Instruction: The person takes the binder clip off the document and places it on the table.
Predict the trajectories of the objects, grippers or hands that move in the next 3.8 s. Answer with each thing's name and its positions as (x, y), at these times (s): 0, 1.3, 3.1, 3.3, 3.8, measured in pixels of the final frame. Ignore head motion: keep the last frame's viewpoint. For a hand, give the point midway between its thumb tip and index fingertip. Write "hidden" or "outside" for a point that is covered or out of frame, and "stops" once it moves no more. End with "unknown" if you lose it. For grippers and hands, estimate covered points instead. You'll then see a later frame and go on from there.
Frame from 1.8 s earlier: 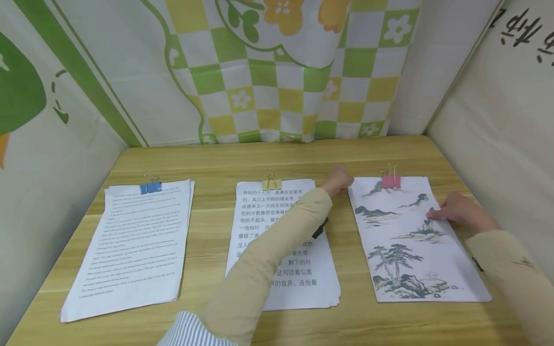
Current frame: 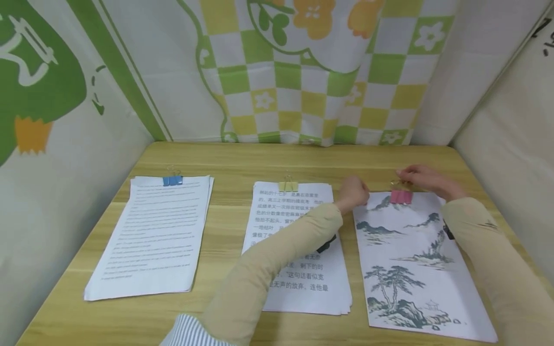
pink binder clip: (401, 196) (400, 185) (382, 179) stops
landscape painting paper stack: (417, 260) (419, 255) hidden (397, 259) (394, 254)
right hand: (389, 174) (391, 166) (371, 166) stops

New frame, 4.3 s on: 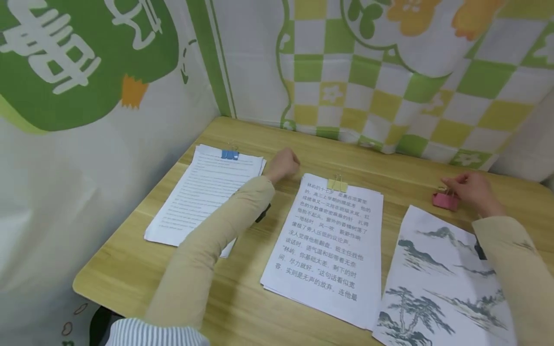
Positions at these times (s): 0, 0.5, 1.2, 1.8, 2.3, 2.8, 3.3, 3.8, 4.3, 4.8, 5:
yellow binder clip: (338, 185) (338, 185) (338, 185) (338, 185) (338, 185) (338, 185) (338, 185) (333, 181) (334, 178) (336, 174) (337, 171)
left hand: (290, 166) (294, 179) stops
right hand: (435, 182) (435, 182) (435, 183) (435, 183) (433, 176) (384, 161) (328, 167) (326, 169) (327, 167) (329, 163) (333, 161)

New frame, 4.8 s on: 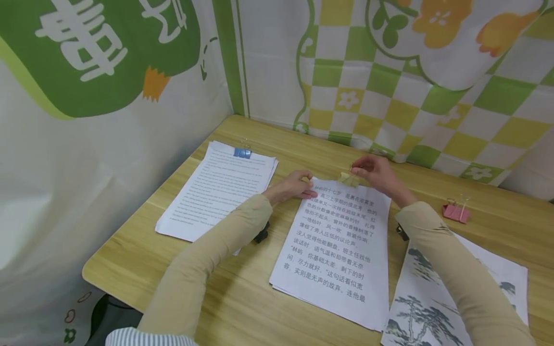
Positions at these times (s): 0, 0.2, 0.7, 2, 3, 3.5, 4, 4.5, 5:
yellow binder clip: (349, 180) (350, 177) (362, 175) stops
English text paper stack: (218, 193) (218, 193) (218, 193) (218, 193) (218, 193) (218, 193) (222, 196) (224, 197) (229, 202)
left hand: (305, 184) (306, 184) (305, 185) (305, 185) (276, 173) (194, 166) (191, 167) (197, 171) (200, 175)
right hand: (343, 168) (346, 166) (359, 164) stops

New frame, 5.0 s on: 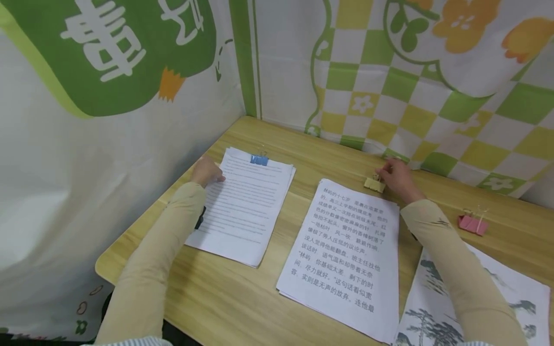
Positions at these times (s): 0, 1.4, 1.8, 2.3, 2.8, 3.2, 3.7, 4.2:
English text paper stack: (240, 204) (251, 215) stops
left hand: (212, 175) (222, 181) stops
right hand: (370, 172) (370, 172) (368, 168) (350, 161) (332, 155) (309, 156) (296, 158) (285, 157)

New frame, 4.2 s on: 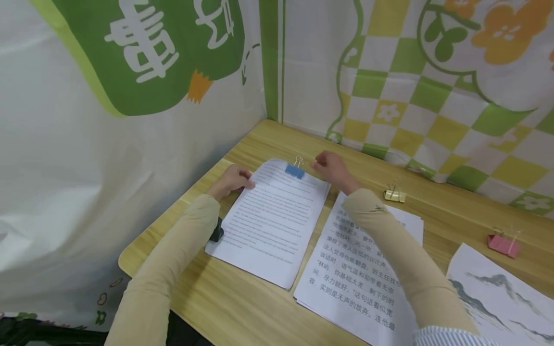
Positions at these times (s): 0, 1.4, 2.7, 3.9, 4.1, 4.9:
blue binder clip: (295, 171) (294, 171) (319, 166) stops
right hand: (306, 162) (293, 157) (320, 153) stops

